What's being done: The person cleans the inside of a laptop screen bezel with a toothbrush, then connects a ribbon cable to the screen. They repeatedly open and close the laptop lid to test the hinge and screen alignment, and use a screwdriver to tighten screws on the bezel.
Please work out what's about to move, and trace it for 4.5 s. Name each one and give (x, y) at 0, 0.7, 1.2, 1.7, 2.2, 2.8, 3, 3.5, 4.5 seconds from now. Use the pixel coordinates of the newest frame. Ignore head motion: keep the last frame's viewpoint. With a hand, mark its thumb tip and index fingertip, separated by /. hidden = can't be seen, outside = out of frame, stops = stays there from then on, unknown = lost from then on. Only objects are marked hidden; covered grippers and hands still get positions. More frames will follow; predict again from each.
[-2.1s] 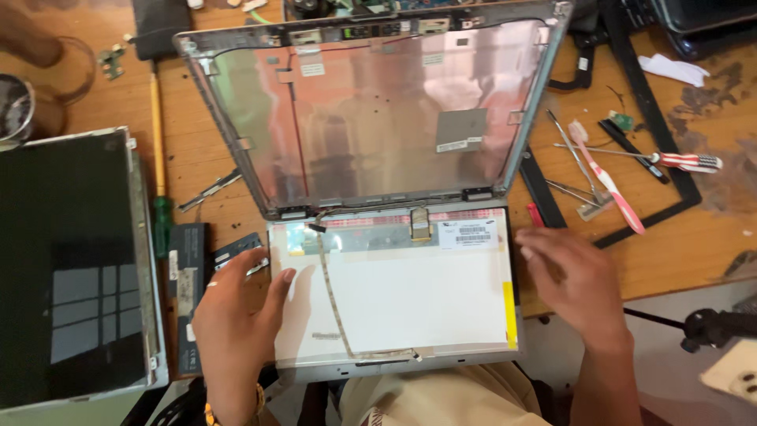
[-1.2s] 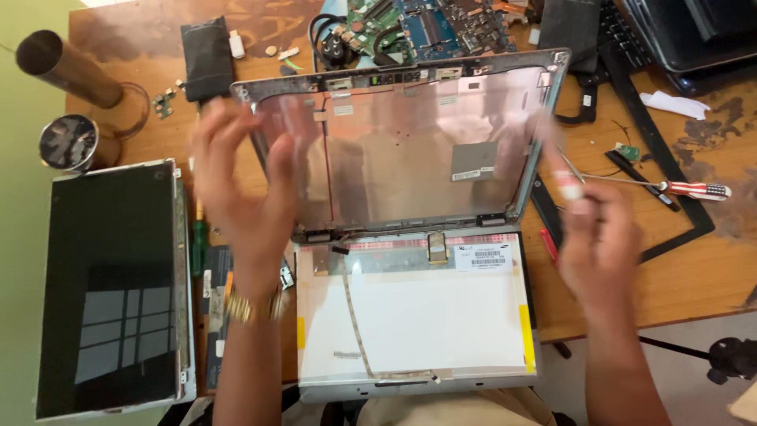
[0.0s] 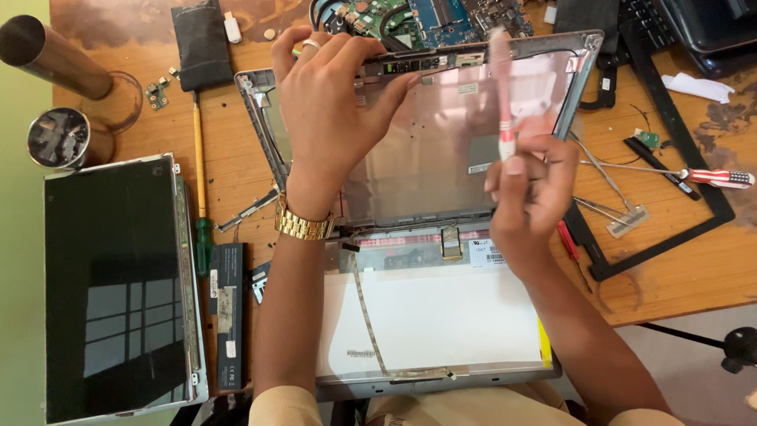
pink and white toothbrush: (506, 136) (507, 178) (486, 174) (482, 153) (538, 145) (567, 103) (568, 86) (548, 89) (567, 90)
left hand: (416, 73)/(378, 56) (418, 58)/(373, 62) stops
right hand: (512, 161)/(520, 152) (503, 199)/(498, 171) (490, 208)/(468, 180) (493, 179)/(473, 148) (538, 150)/(527, 132) (572, 100)/(552, 96) (574, 88)/(556, 89) (569, 94)/(542, 94) (580, 98)/(554, 89)

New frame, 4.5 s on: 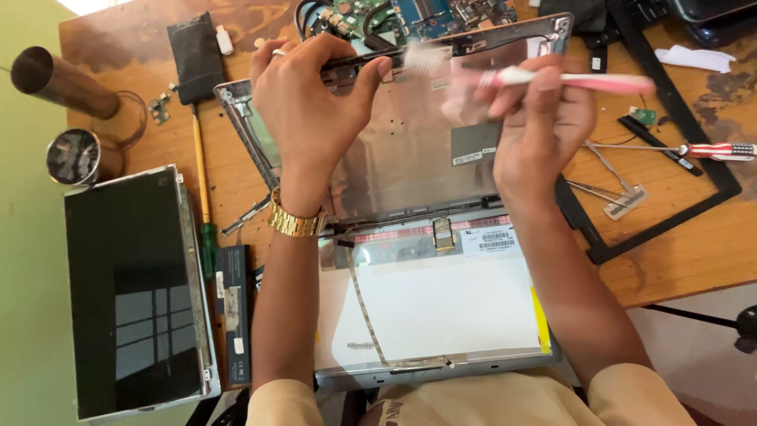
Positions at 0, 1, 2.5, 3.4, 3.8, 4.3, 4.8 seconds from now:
pink and white toothbrush: (529, 76) (508, 83) (549, 101) (512, 19) (510, 16) outside outside
silver laptop with foil-lined lid: (403, 134) (402, 134) (395, 147) (393, 145) (393, 146) (397, 148) (400, 146)
left hand: (387, 61)/(348, 65) (388, 57)/(348, 62) (248, 103)/(225, 97) (259, 172)/(264, 149) (240, 168)/(268, 185) stops
right hand: (544, 83)/(522, 76) (526, 84)/(505, 83) (518, 139)/(510, 130) (469, 64)/(470, 55) (476, 54)/(481, 55) (454, 50)/(502, 28) (461, 60)/(521, 36)

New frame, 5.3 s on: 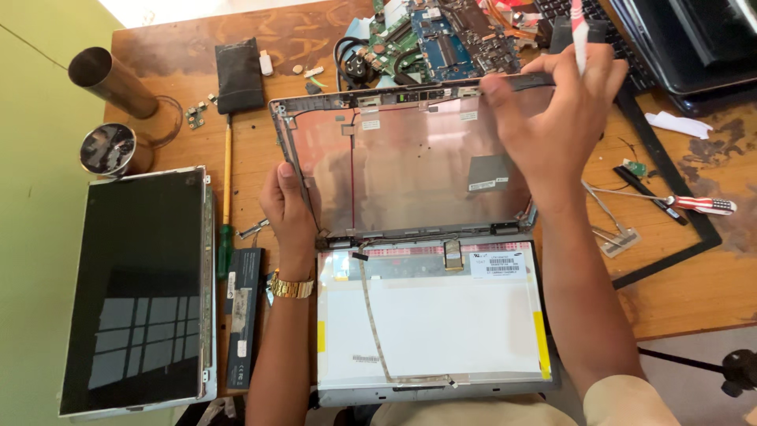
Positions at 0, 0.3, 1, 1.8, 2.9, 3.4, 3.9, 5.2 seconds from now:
pink and white toothbrush: (581, 45) (580, 42) (587, 46) (588, 44) (588, 42) (586, 44) (589, 45) (337, 117)
left hand: (282, 169)/(304, 189) (279, 164)/(299, 188) (281, 167)/(304, 188) (281, 170)/(307, 182) (287, 163)/(276, 157) (295, 163)/(287, 154) stops
right hand: (493, 81)/(533, 86) (499, 83)/(527, 80) (502, 77)/(531, 80) (508, 81)/(533, 83) (525, 75)/(533, 81) (533, 77)/(534, 84) (534, 78)/(539, 83) (331, 170)/(345, 161)

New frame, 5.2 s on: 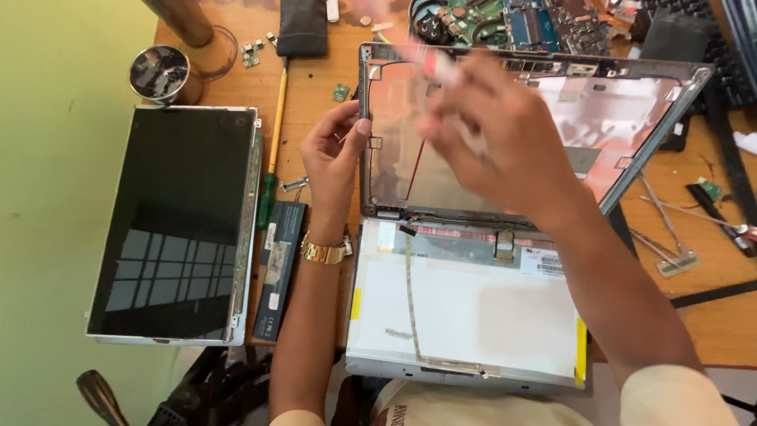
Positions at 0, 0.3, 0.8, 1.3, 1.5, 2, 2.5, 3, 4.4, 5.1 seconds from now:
pink and white toothbrush: (450, 73) (451, 216) (451, 227) (505, 238) (541, 245) (615, 262) (656, 280) (710, 194) (704, 274) (704, 274)
silver laptop with foil-lined lid: (509, 142) (512, 138) (511, 138) (508, 139) (508, 138) (501, 137) (493, 137) (493, 140) (491, 140) (498, 139)
left hand: (365, 122)/(362, 105) (366, 121)/(375, 118) (366, 121)/(375, 122) (363, 121)/(373, 121) (364, 120)/(374, 120) (360, 120)/(370, 122) (356, 122)/(366, 124) (356, 123)/(366, 125) (364, 124)/(373, 126) (362, 124)/(371, 129)
right hand: (429, 131)/(444, 124) (454, 225)/(441, 206) (464, 239)/(421, 222) (526, 259)/(491, 228) (566, 268)/(534, 239) (645, 286)/(617, 260) (657, 301)/(648, 271) (704, 212)/(729, 177) (683, 176)/(706, 154) (676, 106)/(664, 102)

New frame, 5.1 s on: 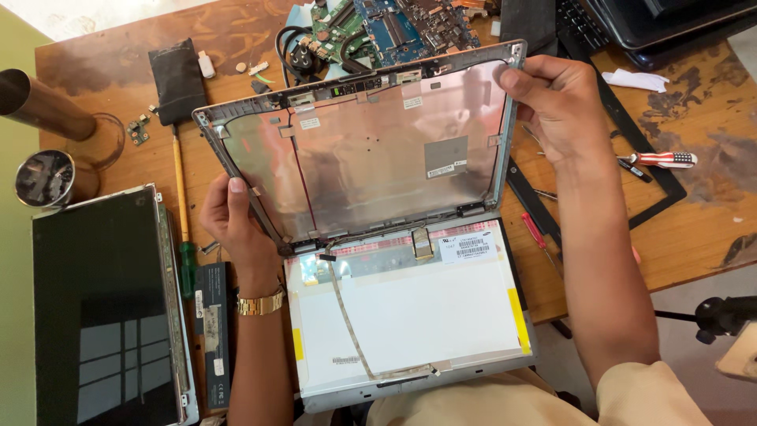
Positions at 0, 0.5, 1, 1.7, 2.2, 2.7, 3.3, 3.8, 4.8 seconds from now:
laptop LCD panel with white back and yellow tape: (403, 306) (403, 306) (403, 306) (403, 306) (405, 303) (416, 304) (412, 293) (401, 238) (383, 178)
left hand: (234, 179)/(249, 179) (238, 179)/(249, 173) (237, 178)/(247, 171) (237, 217)/(221, 202) (342, 359)/(284, 326) (274, 373)/(270, 344) (264, 355)/(257, 328) (235, 273)/(231, 260) (235, 197)/(229, 185)
right hand: (509, 75)/(502, 72) (507, 84)/(501, 74) (498, 104)/(498, 98) (531, 284)/(541, 253) (532, 350)/(528, 291) (562, 301)/(549, 274) (548, 280)/(545, 261) (550, 196)/(538, 195) (527, 138)/(527, 149)

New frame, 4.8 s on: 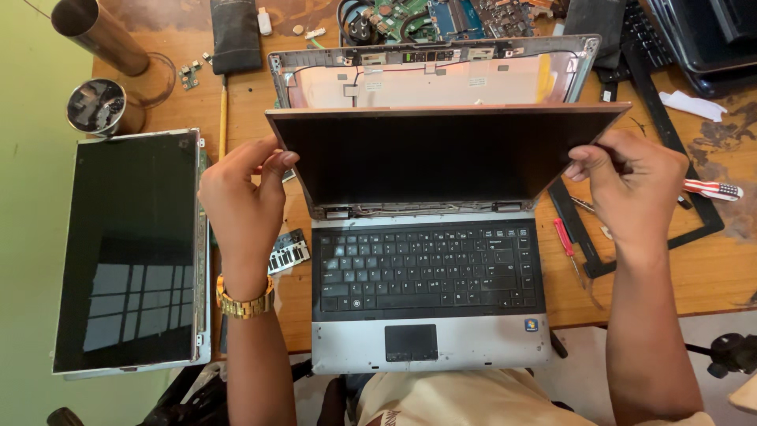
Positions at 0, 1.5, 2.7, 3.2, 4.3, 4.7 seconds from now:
left hand: (288, 148)/(285, 135) (309, 140)/(278, 119) (436, 102)/(427, 75) (457, 78)/(450, 78) (446, 59)/(441, 56) (444, 74)/(436, 74)
right hand: (582, 143)/(580, 153) (559, 136)/(576, 121) (559, 139)/(574, 128) (552, 138)/(573, 127) (551, 139)/(569, 122) (547, 140)/(565, 125)

